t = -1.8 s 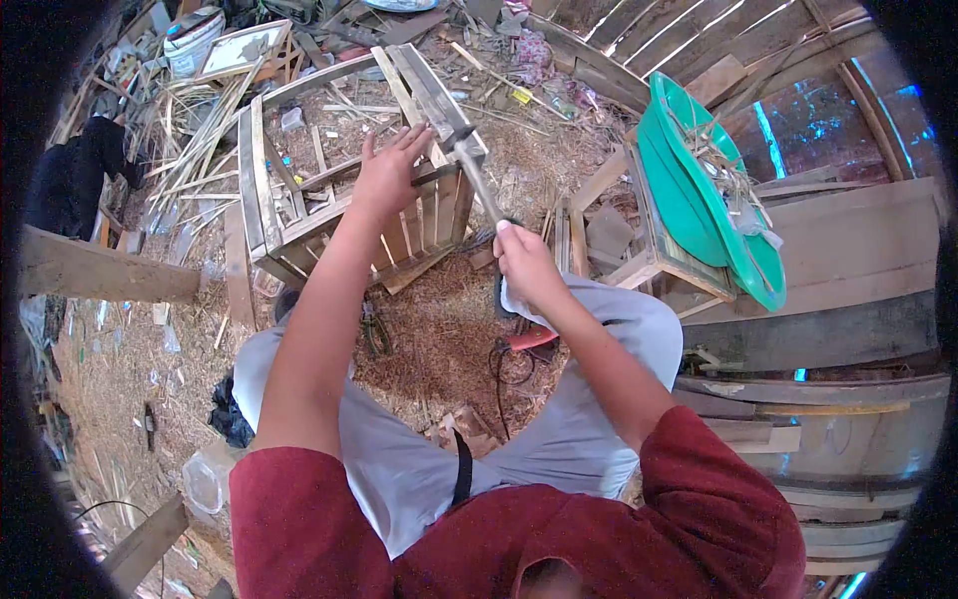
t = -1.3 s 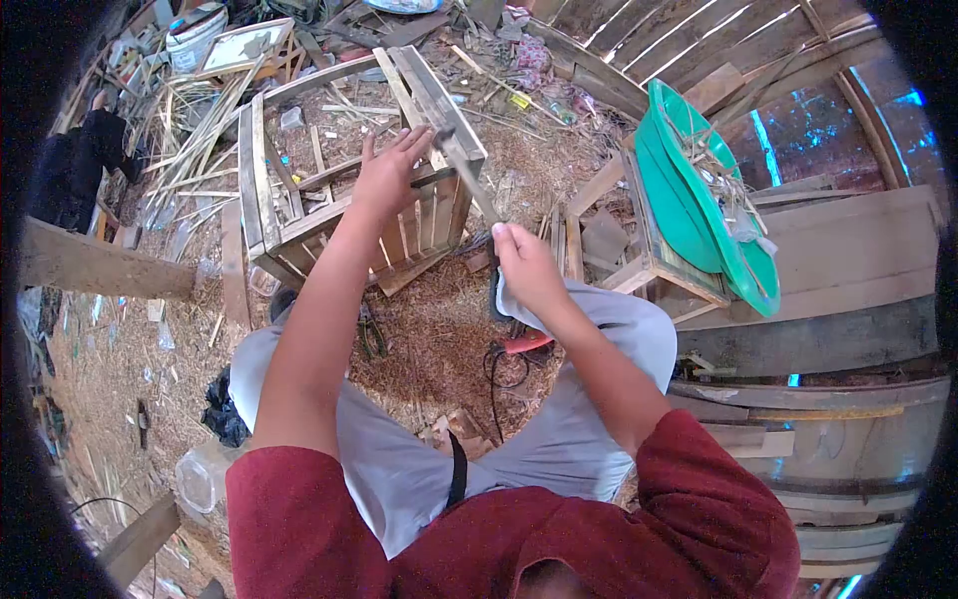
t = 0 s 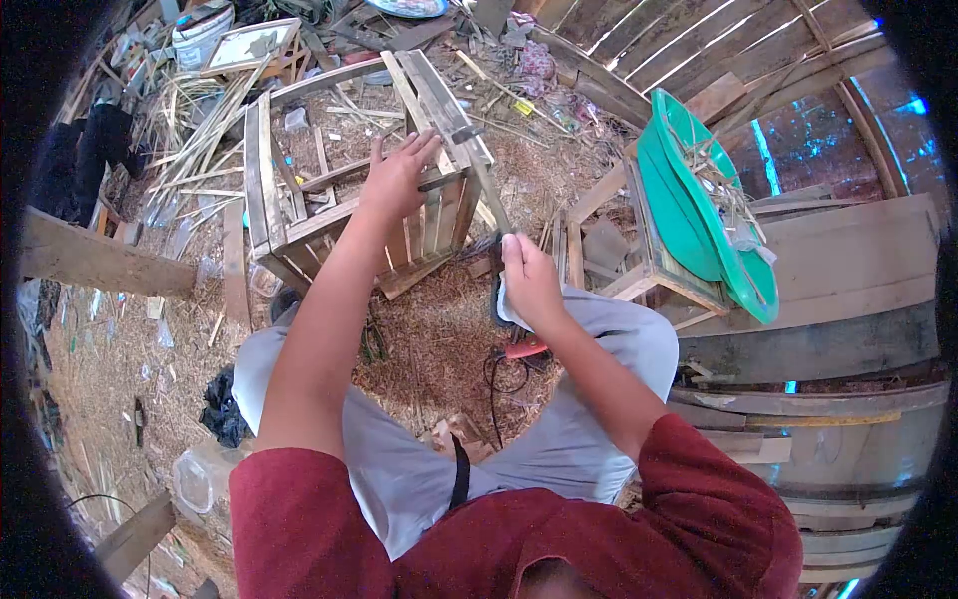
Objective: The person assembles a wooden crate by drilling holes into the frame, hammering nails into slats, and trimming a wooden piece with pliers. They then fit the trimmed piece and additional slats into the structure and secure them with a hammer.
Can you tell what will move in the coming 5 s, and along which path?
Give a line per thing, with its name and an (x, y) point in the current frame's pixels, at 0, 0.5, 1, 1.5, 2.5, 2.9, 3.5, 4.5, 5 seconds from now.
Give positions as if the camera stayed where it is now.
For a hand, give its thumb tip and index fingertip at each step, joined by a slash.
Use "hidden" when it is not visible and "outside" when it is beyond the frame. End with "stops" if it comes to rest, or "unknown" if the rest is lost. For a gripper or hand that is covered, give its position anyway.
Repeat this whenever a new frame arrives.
hammer with wooden handle: (489, 189) (496, 186) (495, 189) (490, 191) (477, 196) (487, 194) (489, 162) (492, 133) (486, 178)
right hand: (506, 238)/(507, 255) (509, 234)/(504, 261) (510, 232)/(500, 263) (511, 225)/(507, 257) (499, 235)/(510, 247) (527, 224)/(541, 213) (534, 150)/(551, 136) (534, 127)/(543, 115) (522, 187)/(537, 183)

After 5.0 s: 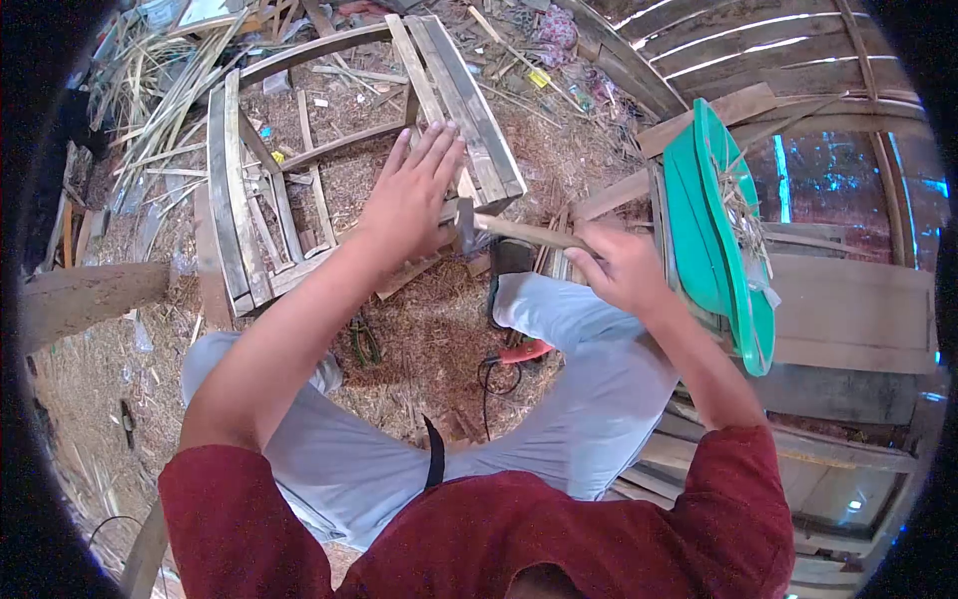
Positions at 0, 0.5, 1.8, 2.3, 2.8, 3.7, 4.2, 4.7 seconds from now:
hammer with wooden handle: (524, 232) (518, 229) (528, 157) (523, 210) (529, 212) (531, 199) (537, 207) (536, 212)
right hand: (569, 255)/(584, 247) (559, 267)/(583, 266) (576, 186)/(597, 219) (570, 242)/(582, 253) (571, 246)/(578, 259) (563, 247)/(571, 261) (564, 259)/(568, 275) (562, 260)/(559, 275)

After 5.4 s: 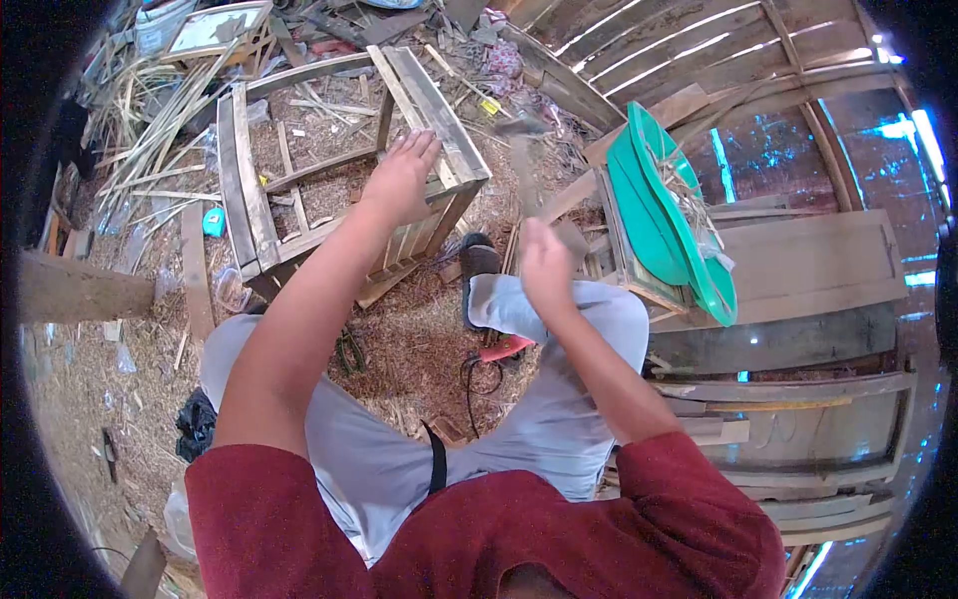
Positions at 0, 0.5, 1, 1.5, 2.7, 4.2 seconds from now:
hammer with wooden handle: (527, 183) (518, 176) (517, 165) (471, 209) (458, 315) hidden
left hand: (421, 203)/(435, 140) (429, 199)/(436, 136) (418, 198)/(432, 138) (418, 206)/(433, 139) (403, 285)/(415, 212) (409, 310)/(414, 288)
right hand: (527, 223)/(520, 252) (523, 219)/(517, 240) (521, 214)/(519, 244) (497, 238)/(505, 260) (481, 299)/(482, 301) (505, 289)/(501, 294)

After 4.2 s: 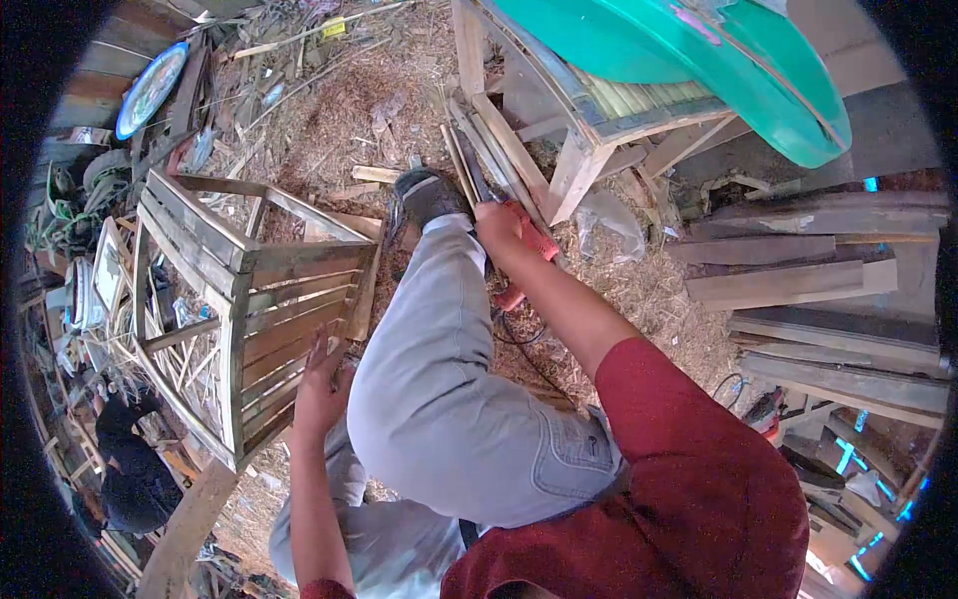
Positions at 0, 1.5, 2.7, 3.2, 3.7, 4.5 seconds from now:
long dark machete blade: (472, 168) (472, 168) (464, 191) (394, 160) (472, 205) (472, 205)
left hand: (350, 376)/(343, 346) (342, 388)/(336, 360) (310, 420)/(295, 384) (297, 486)/(269, 453) (252, 486)/(229, 460) (221, 397)/(204, 355)
right hand: (480, 211)/(483, 215) (486, 212)/(495, 207) (488, 210)/(483, 209) (474, 269)/(468, 262) (470, 275)/(483, 269) (550, 270)/(564, 254)

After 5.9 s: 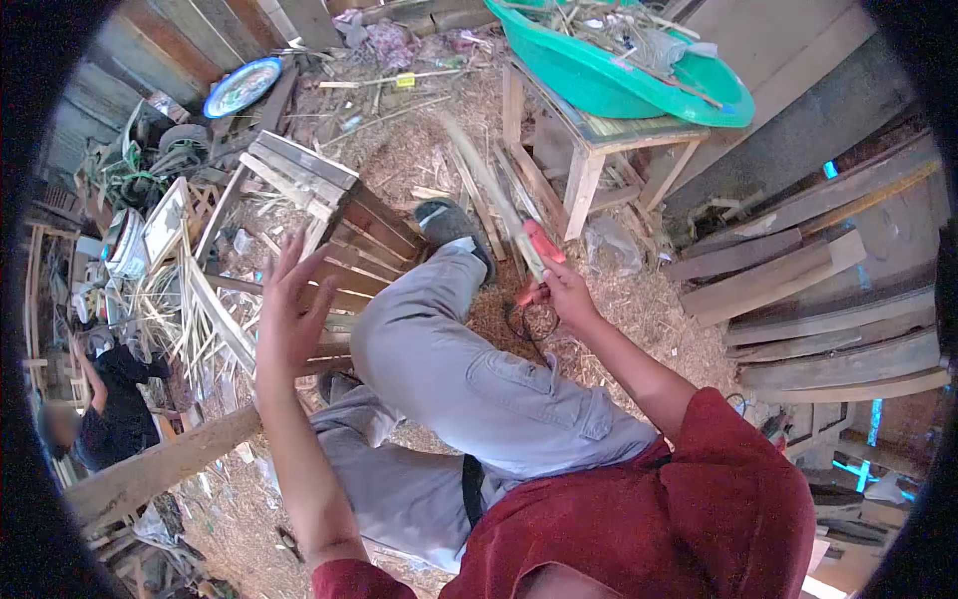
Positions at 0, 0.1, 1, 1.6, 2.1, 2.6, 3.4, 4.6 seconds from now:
red electric drill: (545, 249) (545, 249) (545, 249) (545, 249) (545, 249) (545, 249) (539, 251) (604, 306)
greenish bamboo slat: (493, 192) (452, 176) (274, 213) (277, 232) (427, 187) (536, 196) (526, 202) (526, 202)
left hand: (331, 282)/(324, 248) (343, 274)/(331, 243) (239, 318)/(254, 277) (219, 342)/(238, 291) (273, 221)/(313, 207) (297, 203)/(321, 192) (381, 142)/(390, 141) (393, 150)/(400, 149)
right hand: (545, 272)/(535, 258) (532, 268)/(521, 249) (423, 389)/(405, 356) (427, 386)/(415, 354) (540, 256)/(528, 262) (549, 251)/(547, 254) (541, 261)/(549, 256) (548, 272)/(551, 262)

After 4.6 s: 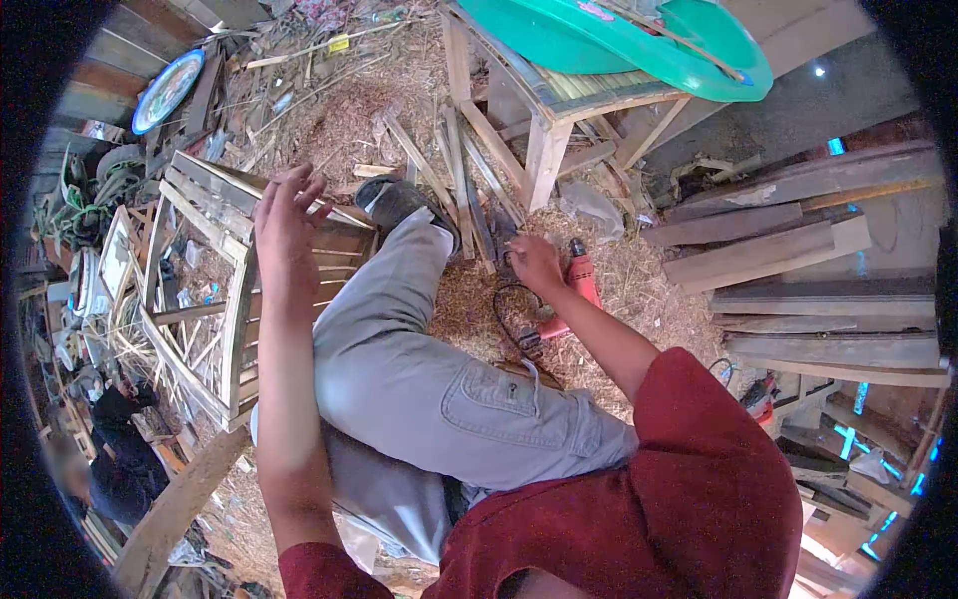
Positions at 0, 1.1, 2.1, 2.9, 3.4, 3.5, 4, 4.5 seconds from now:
long dark machete blade: (474, 207) (464, 182) (429, 168) hidden hidden hidden hidden hidden
pale wooden slat: (460, 183) (460, 183) (456, 187) (453, 163) (338, 276) (334, 293) (249, 304) (240, 304)
left hand: (289, 173)/(303, 163) (300, 166)/(312, 169) (326, 182)/(328, 181) (316, 217)/(320, 206) (259, 420)/(239, 335) (252, 428)/(226, 350) (165, 396)/(157, 343) (161, 375)/(153, 322)
right hand: (513, 254)/(515, 242) (504, 228)/(497, 241) (473, 226)/(476, 217) (456, 217)/(426, 225) (393, 458)/(357, 434) (391, 475)/(357, 446) (428, 482)/(395, 446) (411, 480)/(379, 443)

